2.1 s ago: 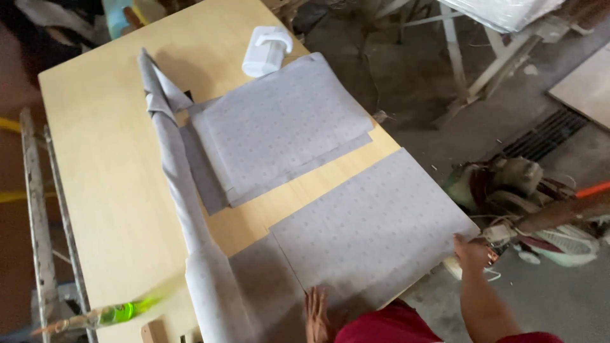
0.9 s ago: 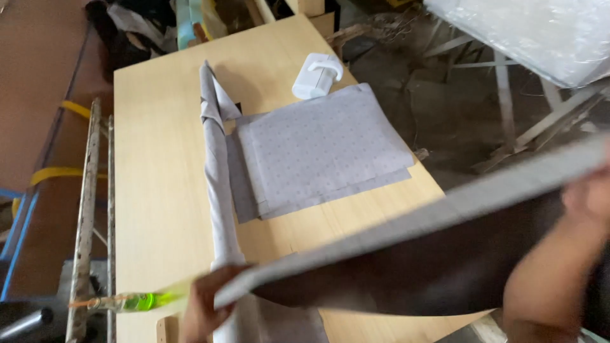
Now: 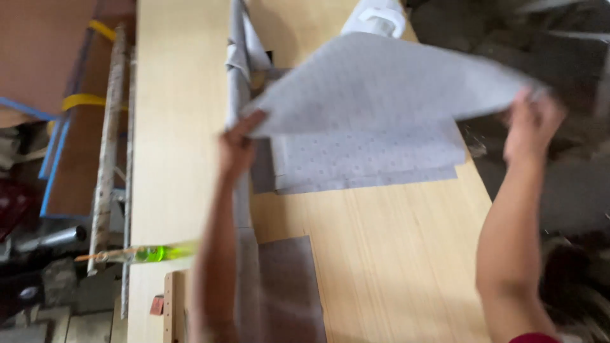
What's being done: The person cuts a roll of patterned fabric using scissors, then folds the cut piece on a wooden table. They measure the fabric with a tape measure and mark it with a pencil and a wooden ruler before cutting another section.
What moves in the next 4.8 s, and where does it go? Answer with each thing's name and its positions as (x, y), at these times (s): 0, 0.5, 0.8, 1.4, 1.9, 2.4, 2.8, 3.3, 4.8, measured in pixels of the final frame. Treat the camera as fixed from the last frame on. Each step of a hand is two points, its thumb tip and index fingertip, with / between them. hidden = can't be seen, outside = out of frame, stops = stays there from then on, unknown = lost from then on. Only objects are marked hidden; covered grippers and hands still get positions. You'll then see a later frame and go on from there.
cut piece of grey patterned fabric: (386, 86) (357, 125) stops
roll of grey patterned fabric: (245, 238) (245, 238) (245, 238) (245, 238) (245, 238) (239, 248) (237, 260) (269, 256) (225, 249)
left hand: (247, 143)/(261, 114) (295, 218)/(284, 202) (338, 322)/(319, 299) outside outside outside outside outside outside
right hand: (526, 92)/(533, 98) (432, 215)/(434, 214) (431, 252)/(430, 251) (435, 264)/(438, 263) (338, 325)/(348, 316) (299, 332)/(307, 323) outside/(325, 334) (447, 337)/outside (184, 221)/(200, 193)

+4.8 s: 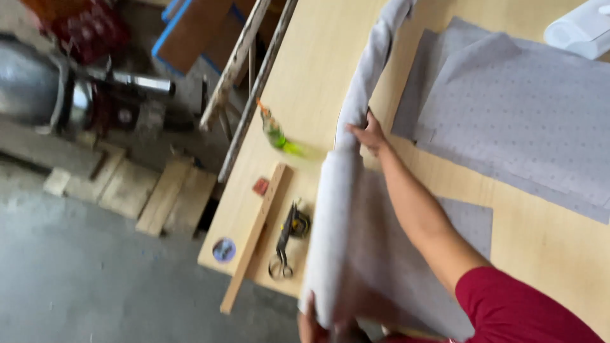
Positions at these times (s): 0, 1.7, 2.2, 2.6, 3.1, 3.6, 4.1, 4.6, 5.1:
roll of grey patterned fabric: (341, 171) (381, 197) (375, 189) (378, 191) (343, 177) (358, 185) (352, 182) (360, 194) (354, 184)
left hand: (311, 291)/(324, 293) (365, 324)/(350, 308) (334, 307)/(341, 301) (332, 306)/(341, 299) (336, 305)/(321, 293) (351, 318)/(341, 309) (318, 299)/(314, 288) (327, 303)/(315, 289) (320, 294)/(308, 283)

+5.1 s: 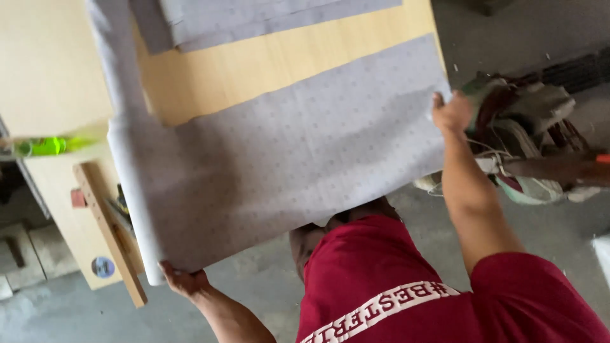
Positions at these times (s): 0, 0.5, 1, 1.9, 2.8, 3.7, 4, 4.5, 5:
roll of grey patterned fabric: (135, 143) (162, 119) (177, 119) (155, 149) (133, 142) (156, 128) (164, 114) (219, 117) (219, 117)
left hand: (159, 260)/(162, 251) (238, 202)/(209, 198) (263, 168)/(228, 147) (153, 211)/(145, 217) (194, 240)/(178, 250) (198, 131)/(183, 116) (227, 129)/(192, 108) (247, 137)/(221, 116) (240, 156)/(210, 136)
right hand: (436, 91)/(454, 97) (394, 125)/(416, 101) (391, 125)/(415, 102) (416, 127)/(441, 106) (406, 120)/(432, 99) (409, 117)/(432, 96) (414, 123)/(440, 102) (417, 114)/(442, 92) (416, 118)/(441, 95)

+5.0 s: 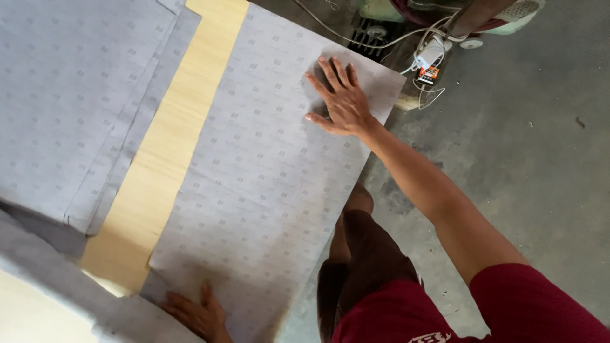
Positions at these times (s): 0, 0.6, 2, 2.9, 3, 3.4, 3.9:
left hand: (207, 286)/(168, 297) (207, 282)/(160, 307) (190, 274)/(154, 292) (190, 272)/(150, 293) (191, 273)/(152, 293) stops
right hand: (304, 117)/(305, 74) (304, 117)/(305, 73) (304, 116)/(305, 71) (302, 117)/(304, 71) (303, 117)/(305, 71) (329, 94)/(340, 58) (400, 73)/(402, 72)

